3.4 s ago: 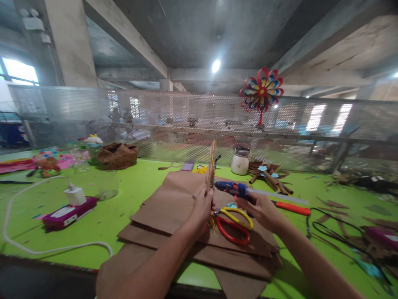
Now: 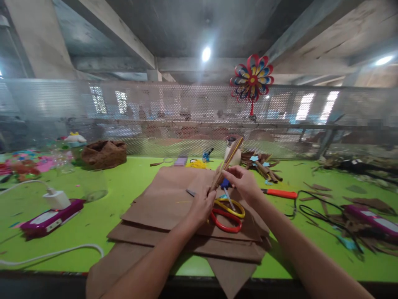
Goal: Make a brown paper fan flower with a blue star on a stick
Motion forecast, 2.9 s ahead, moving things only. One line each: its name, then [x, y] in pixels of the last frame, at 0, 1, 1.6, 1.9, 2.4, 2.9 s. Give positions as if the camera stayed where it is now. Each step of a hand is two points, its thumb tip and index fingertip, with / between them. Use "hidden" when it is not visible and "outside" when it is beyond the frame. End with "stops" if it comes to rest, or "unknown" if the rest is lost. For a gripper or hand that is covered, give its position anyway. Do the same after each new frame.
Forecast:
right hand: [225, 173]/[225, 174] [226, 171]/[230, 175] [225, 178]/[226, 173] [224, 178]/[225, 177] [222, 178]/[225, 178] [219, 180]/[224, 179]

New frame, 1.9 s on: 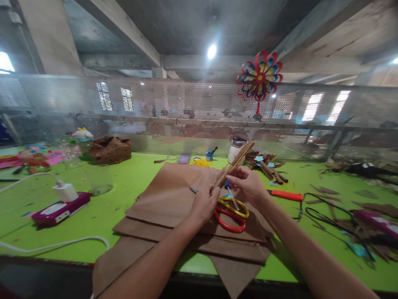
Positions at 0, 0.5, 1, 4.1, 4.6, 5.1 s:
brown paper fan flower with blue star: [225, 174] [223, 173] [222, 173] [213, 170] [214, 171] [209, 174]
right hand: [228, 177]/[229, 175] [227, 176]/[230, 177] [224, 178]/[228, 177] [215, 193]/[210, 190] stops

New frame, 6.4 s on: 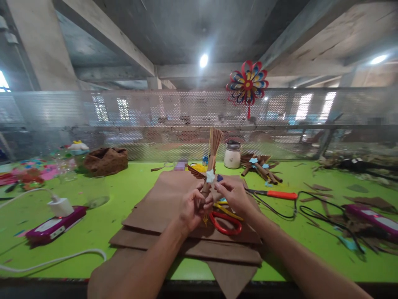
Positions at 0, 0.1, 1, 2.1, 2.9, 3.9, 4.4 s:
brown paper fan flower with blue star: [210, 175] [211, 176] [209, 175] [196, 177] [193, 172] [197, 174] [198, 173]
left hand: [207, 199]/[207, 191] [211, 194]/[209, 192] [211, 187]/[209, 191] [203, 185]/[202, 189] [197, 181]/[200, 185] [200, 182]/[204, 188] [200, 182]/[204, 188]
right hand: [217, 185]/[215, 191] [218, 183]/[215, 190] [221, 182]/[218, 179] [231, 189]/[229, 185] [232, 188]/[224, 191] [230, 188]/[229, 196] [231, 188]/[230, 198]

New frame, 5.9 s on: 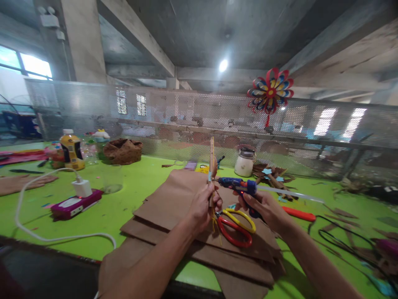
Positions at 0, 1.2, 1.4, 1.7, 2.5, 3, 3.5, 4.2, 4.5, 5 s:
brown paper fan flower with blue star: [211, 175] [211, 175] [212, 176] [219, 178] [235, 187] [232, 186] [228, 185] [228, 185] [225, 185] [221, 182]
blue hot glue gun: [240, 186] [237, 189] [236, 191] stops
left hand: [213, 183]/[217, 189] [214, 184]/[219, 188] [215, 185]/[219, 190] [221, 190]/[225, 196] [233, 199]/[235, 206] [231, 197]/[235, 205] [230, 197]/[229, 204] [229, 195]/[232, 203] [227, 194]/[230, 202] [223, 191]/[227, 197]
right hand: [245, 197]/[242, 206] [244, 194]/[238, 191] [244, 195]/[237, 190] [242, 179]/[238, 177] [245, 179]/[246, 177] [244, 179]/[242, 178] [241, 181]/[244, 179] [235, 186]/[237, 183] [233, 189]/[234, 187] [230, 195]/[225, 194]

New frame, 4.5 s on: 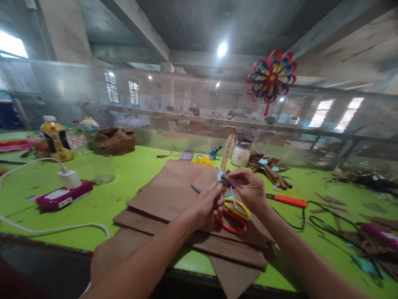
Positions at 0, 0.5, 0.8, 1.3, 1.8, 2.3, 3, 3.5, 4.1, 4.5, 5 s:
brown paper fan flower with blue star: [221, 175] [216, 172] [214, 171] [212, 170] [213, 169] [213, 169] [212, 169] [210, 165] [212, 168] [215, 168] [207, 166]
left hand: [223, 185]/[225, 192] [219, 181]/[223, 187] [217, 180]/[222, 185] [216, 181]/[221, 185] [217, 181]/[221, 185] [218, 181]/[221, 185] [216, 180]/[221, 184] [214, 177]/[217, 178] [216, 181]/[217, 180] [220, 182]/[219, 179] [214, 179]/[213, 176]
right hand: [229, 179]/[230, 178] [225, 185]/[220, 184] [222, 188]/[215, 184] [221, 189]/[213, 182] [221, 189]/[214, 181] [221, 188]/[215, 182] [220, 189]/[213, 182] [230, 179]/[233, 165] [218, 184]/[214, 183] [232, 173]/[223, 179] [210, 192]/[207, 195]

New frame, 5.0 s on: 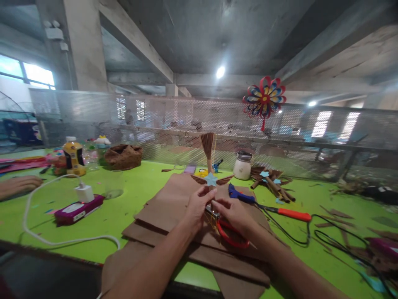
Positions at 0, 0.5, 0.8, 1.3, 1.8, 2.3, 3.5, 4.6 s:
brown paper fan flower with blue star: [210, 179] [211, 178] [210, 177] [204, 172] [205, 168] [204, 168] [229, 183] [208, 172]
left hand: [216, 191]/[216, 188] [215, 187]/[214, 189] [214, 185]/[215, 186] [210, 179]/[212, 180] [209, 175]/[211, 177] [208, 176]/[211, 177] [228, 194]/[228, 199] [210, 182]/[210, 187]
right hand: [214, 204]/[210, 207] [209, 210]/[209, 217] [210, 208]/[208, 214] [209, 209]/[208, 216] [206, 212]/[205, 218] [204, 217]/[206, 221] [263, 167]/[261, 168] [234, 183]/[233, 181]

